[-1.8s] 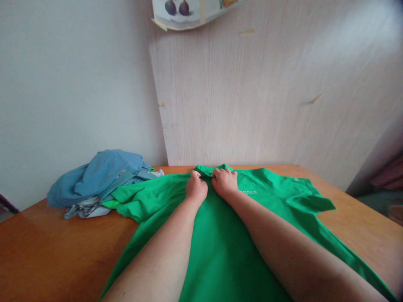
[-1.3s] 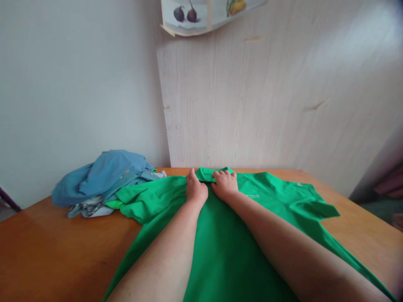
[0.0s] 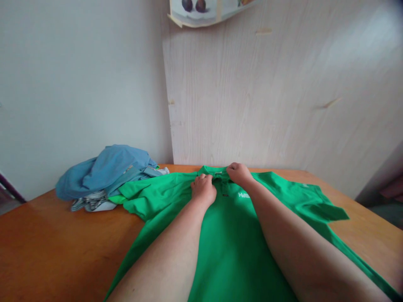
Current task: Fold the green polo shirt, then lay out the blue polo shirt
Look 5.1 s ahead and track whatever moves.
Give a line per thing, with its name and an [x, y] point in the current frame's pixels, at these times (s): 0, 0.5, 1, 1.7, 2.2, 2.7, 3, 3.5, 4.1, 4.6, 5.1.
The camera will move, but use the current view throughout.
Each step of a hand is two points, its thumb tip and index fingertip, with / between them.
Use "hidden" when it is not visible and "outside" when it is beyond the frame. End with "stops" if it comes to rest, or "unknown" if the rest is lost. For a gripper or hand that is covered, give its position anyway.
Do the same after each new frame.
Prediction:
left hand: [209, 185]/[212, 180] [220, 186]/[221, 180] [223, 187]/[220, 180] [209, 185]/[210, 181] [209, 183]/[211, 178] [211, 181]/[213, 183] [210, 182]/[212, 183] [219, 186]/[219, 180] [217, 188]/[219, 181] [222, 190]/[218, 181] [213, 187]/[216, 186]
right hand: [229, 170]/[227, 174] [231, 183]/[226, 181] [228, 181]/[224, 176] [227, 185]/[220, 184] [226, 185]/[219, 183] [226, 185]/[218, 184] [226, 186]/[218, 184] [226, 186]/[218, 184] [228, 183]/[222, 176] [224, 178]/[221, 176] [225, 183]/[221, 182]

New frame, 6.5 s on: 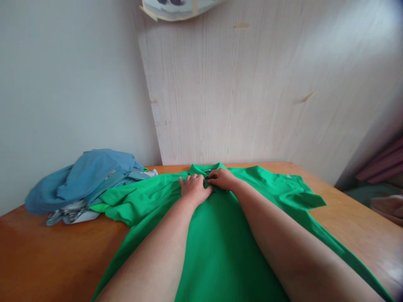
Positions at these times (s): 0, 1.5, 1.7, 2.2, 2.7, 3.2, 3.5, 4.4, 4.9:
green polo shirt: [217, 228] [221, 228] [222, 228] [222, 227] [219, 228] [219, 231] [220, 232] [218, 237] [220, 268]
left hand: [211, 188]/[205, 182] [210, 188]/[211, 180] [210, 187]/[212, 180] [210, 188]/[211, 180] [211, 187]/[207, 172] [210, 186]/[209, 177] [210, 187]/[211, 180] [194, 195]/[191, 186] [119, 251]/[125, 229]
right hand: [209, 182]/[208, 180] [266, 172]/[270, 171] [275, 177]/[280, 177] [249, 172]/[253, 172] [213, 181]/[209, 168] [212, 182]/[209, 176] [225, 196]/[230, 185] [231, 202]/[236, 189] [251, 203]/[250, 197]

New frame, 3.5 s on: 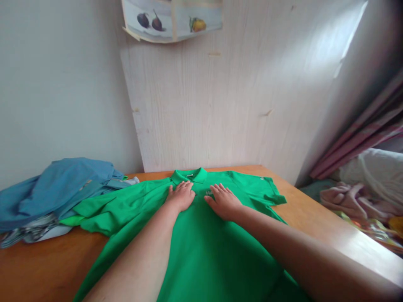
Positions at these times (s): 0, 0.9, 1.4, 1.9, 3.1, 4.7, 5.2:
green polo shirt: [201, 233] [200, 237] [200, 262] [200, 262] [206, 284] [212, 240] [212, 240]
left hand: [193, 191]/[193, 185] [177, 199]/[174, 192] [99, 261]/[104, 240] outside unknown
right hand: [205, 198]/[210, 188] [211, 204]/[215, 191] [227, 202]/[226, 198] [316, 252]/[317, 261] outside outside/[291, 272] [272, 278]/[266, 249]

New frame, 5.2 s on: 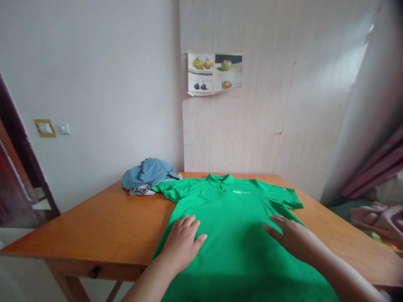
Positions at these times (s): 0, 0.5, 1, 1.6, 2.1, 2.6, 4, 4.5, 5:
right hand: [266, 228]/[267, 220] [215, 204]/[216, 197] [209, 208]/[215, 198] stops

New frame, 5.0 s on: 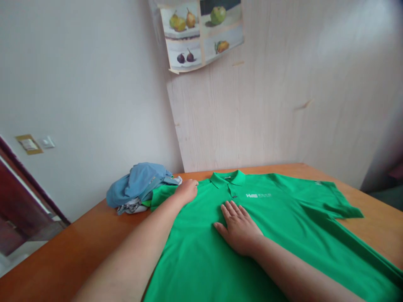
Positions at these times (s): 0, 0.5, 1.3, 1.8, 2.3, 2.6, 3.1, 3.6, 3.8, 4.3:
left hand: [195, 188]/[200, 189] [207, 183]/[207, 183] [208, 181]/[208, 179] [209, 184]/[206, 180] [199, 183]/[198, 183] [201, 191]/[195, 185] [202, 200]/[194, 191] [204, 201]/[195, 192] [213, 196]/[204, 189] [211, 202]/[208, 197]

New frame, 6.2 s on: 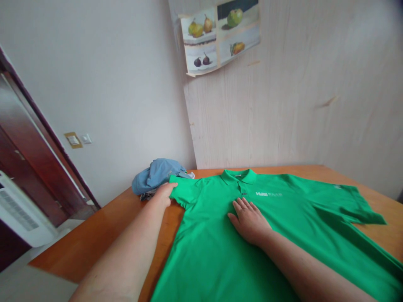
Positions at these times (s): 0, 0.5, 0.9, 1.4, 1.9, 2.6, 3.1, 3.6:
left hand: [180, 182]/[178, 183] [199, 176]/[198, 177] [204, 181]/[205, 184] [188, 211]/[192, 209] [190, 211]/[196, 205] [197, 210]/[199, 204] [202, 210]/[203, 207] [203, 189]/[202, 195]

